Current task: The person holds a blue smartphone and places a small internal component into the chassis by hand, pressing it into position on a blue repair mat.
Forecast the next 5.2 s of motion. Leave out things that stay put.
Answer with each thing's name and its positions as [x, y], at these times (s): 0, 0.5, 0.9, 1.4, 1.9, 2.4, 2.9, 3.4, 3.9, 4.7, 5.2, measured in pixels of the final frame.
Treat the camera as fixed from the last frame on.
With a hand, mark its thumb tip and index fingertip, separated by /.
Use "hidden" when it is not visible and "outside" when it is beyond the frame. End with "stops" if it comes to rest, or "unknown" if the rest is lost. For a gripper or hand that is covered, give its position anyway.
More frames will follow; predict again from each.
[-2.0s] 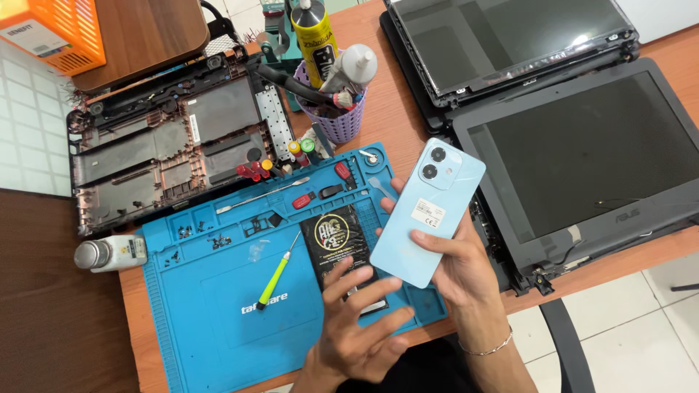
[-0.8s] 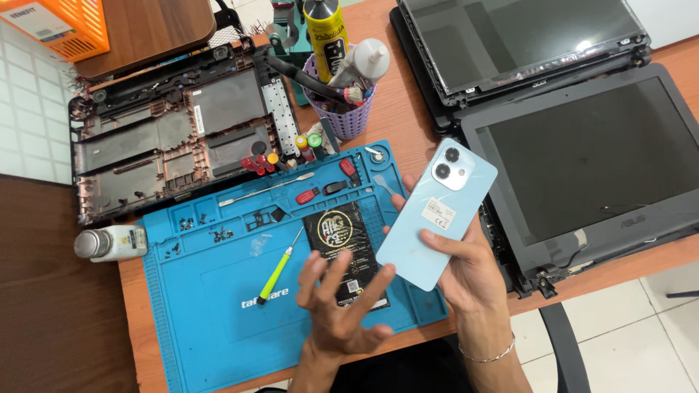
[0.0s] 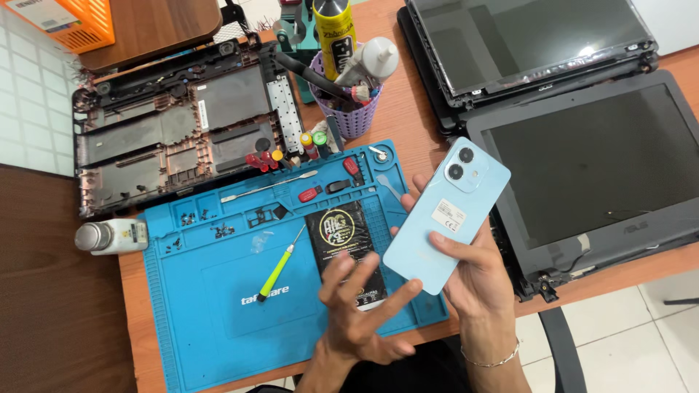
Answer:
light blue smartphone: [447, 216] [465, 219] [464, 225] [472, 229] [468, 228] [465, 230] [469, 228] [465, 230] [464, 231] [457, 230] [459, 225]
left hand: [414, 349]/[416, 286] [406, 278]/[395, 241] [380, 258]/[394, 247] [394, 271]/[399, 240] [378, 251]/[398, 245] [366, 250]/[383, 270] [379, 262]/[376, 222] [371, 244]/[383, 244] [366, 243]/[382, 246] [368, 231]/[372, 253] [385, 260]/[390, 247]
right hand: [431, 237]/[447, 173] [440, 245]/[473, 178] [437, 249]/[470, 186] [443, 251]/[493, 192] [435, 249]/[489, 191] [434, 250]/[475, 192] [441, 249]/[488, 191] [433, 251]/[476, 194] [434, 251]/[476, 194] [430, 255]/[467, 193] [434, 246]/[468, 188]

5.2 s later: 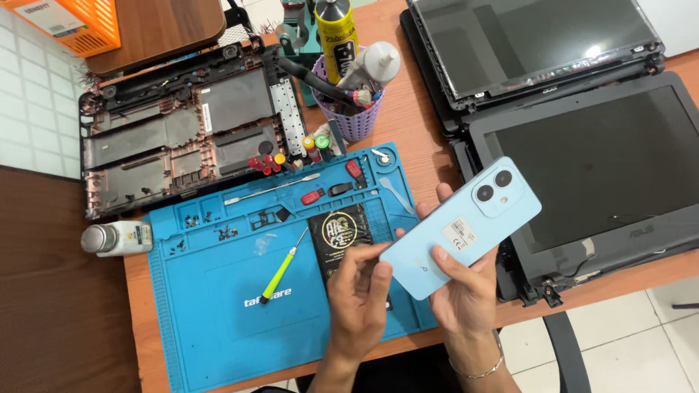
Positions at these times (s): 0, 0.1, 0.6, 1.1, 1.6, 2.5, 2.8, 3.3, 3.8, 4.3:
left hand: [386, 262]/[391, 250] [380, 261]/[387, 254] [365, 229]/[374, 258] [382, 262]/[379, 286] [384, 271]/[389, 280] [414, 294]/[399, 257] [385, 260]/[391, 254] [404, 278]/[394, 250] [404, 280]/[394, 260] [397, 263]/[400, 253]
right hand: [435, 249]/[470, 191] [435, 251]/[469, 193] [430, 261]/[452, 198] [431, 259]/[448, 193] [432, 253]/[445, 191] [440, 249]/[464, 186] [436, 250]/[464, 186] [439, 249]/[471, 183] [436, 249]/[466, 185] [441, 248]/[473, 184]

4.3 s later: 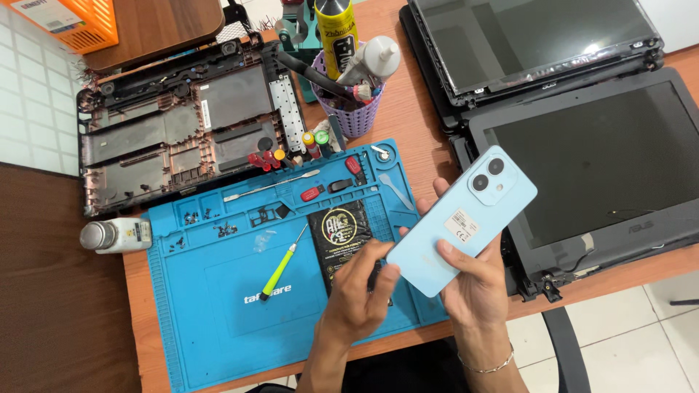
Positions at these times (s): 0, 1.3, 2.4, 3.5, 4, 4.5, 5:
light blue smartphone: [461, 222] [478, 218] [457, 218] [443, 218] [447, 220] stops
left hand: [396, 259]/[398, 249] [379, 227]/[385, 218] [400, 248]/[410, 255] [411, 287]/[392, 254] [397, 260]/[386, 245] [408, 271]/[392, 243] [407, 286]/[390, 256]
right hand: [440, 245]/[472, 180] [452, 240]/[491, 182] [443, 236]/[464, 176] [430, 236]/[450, 172] [431, 241]/[455, 176] stops

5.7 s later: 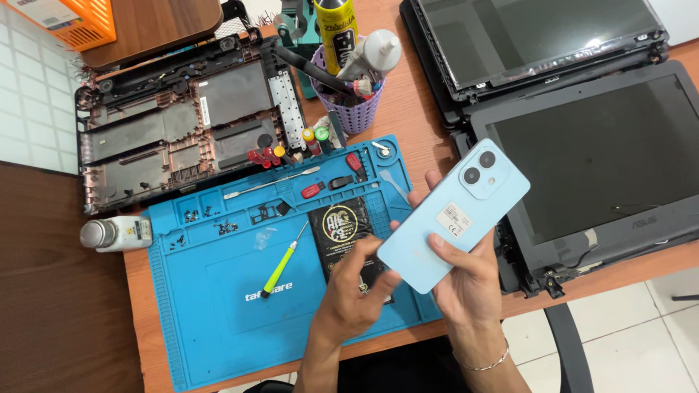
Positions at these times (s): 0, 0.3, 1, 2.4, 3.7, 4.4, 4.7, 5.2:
light blue smartphone: [453, 216] [453, 218] [452, 215] [446, 212] [429, 205] [407, 290] [408, 298] [414, 297]
left hand: [400, 270]/[388, 250] [387, 257]/[389, 249] [414, 284]/[394, 258] [394, 249]/[391, 252] [363, 244]/[373, 233] [363, 241]/[365, 245] [343, 223]/[349, 253] [374, 256]/[383, 242]
right hand: [430, 241]/[463, 175] [431, 242]/[465, 176] [431, 237]/[462, 174] [425, 233]/[461, 170] [453, 247]/[469, 194] [400, 258]/[391, 240] [403, 264]/[394, 250] [411, 263]/[406, 247]

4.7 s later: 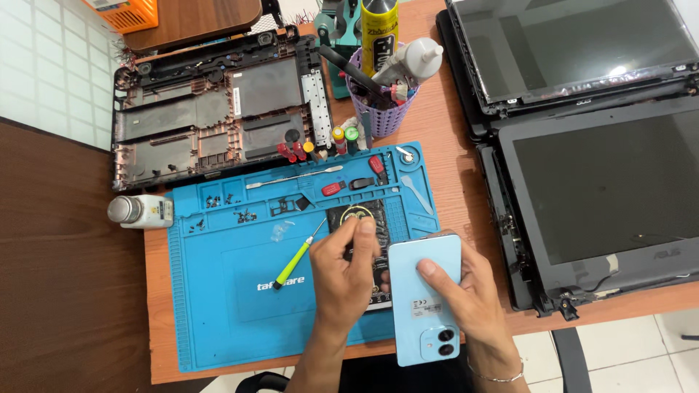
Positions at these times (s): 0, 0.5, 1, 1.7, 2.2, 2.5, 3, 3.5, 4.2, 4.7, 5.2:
light blue smartphone: [426, 300] [431, 301] [434, 301] [441, 308] [450, 309] [450, 303] [460, 288] [447, 289] [458, 279] [456, 283] [453, 288]
left hand: [370, 219]/[372, 250] [399, 254]/[408, 242] [405, 267]/[414, 237] [366, 224]/[383, 253] [407, 265]/[395, 245] [431, 285]/[427, 260] [425, 284]/[423, 251] [418, 272]/[421, 245] [419, 295]/[419, 261] [427, 275]/[427, 244] [430, 257]/[431, 228]
right hand: [424, 266]/[415, 252] [432, 266]/[427, 251] [437, 259]/[432, 249] [447, 256]/[428, 245] [459, 254]/[443, 245] [462, 262]/[451, 249] [472, 251]/[469, 243] [457, 251]/[453, 240] [471, 240]/[460, 230] [469, 245]/[460, 233] [464, 247]/[459, 238]

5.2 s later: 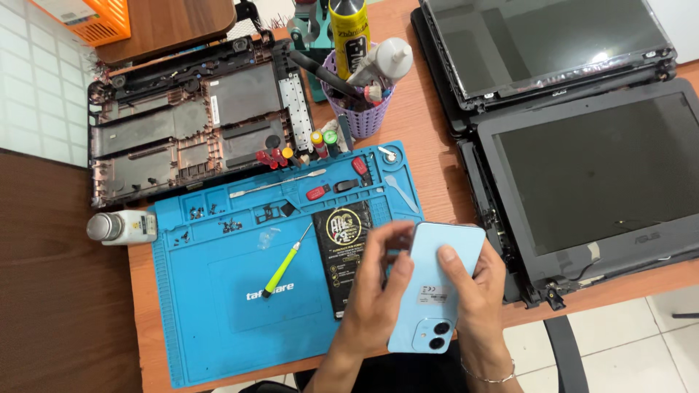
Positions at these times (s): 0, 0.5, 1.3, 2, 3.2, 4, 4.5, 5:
light blue smartphone: [436, 288] [433, 288] [436, 284] [439, 299] [426, 303] [424, 304] stops
left hand: [410, 259]/[411, 229] [406, 259]/[405, 226] [406, 283]/[401, 247] [394, 269]/[382, 239] [403, 268]/[387, 222] [393, 253]/[388, 227] [382, 253]/[380, 225] [388, 272]/[386, 263]
right hand: [444, 246]/[440, 237] [440, 245]/[436, 234] [446, 244]/[437, 230] [449, 248]/[435, 239] [429, 263]/[424, 246] [425, 266]/[420, 254] [414, 264]/[411, 251] [417, 267]/[413, 258]

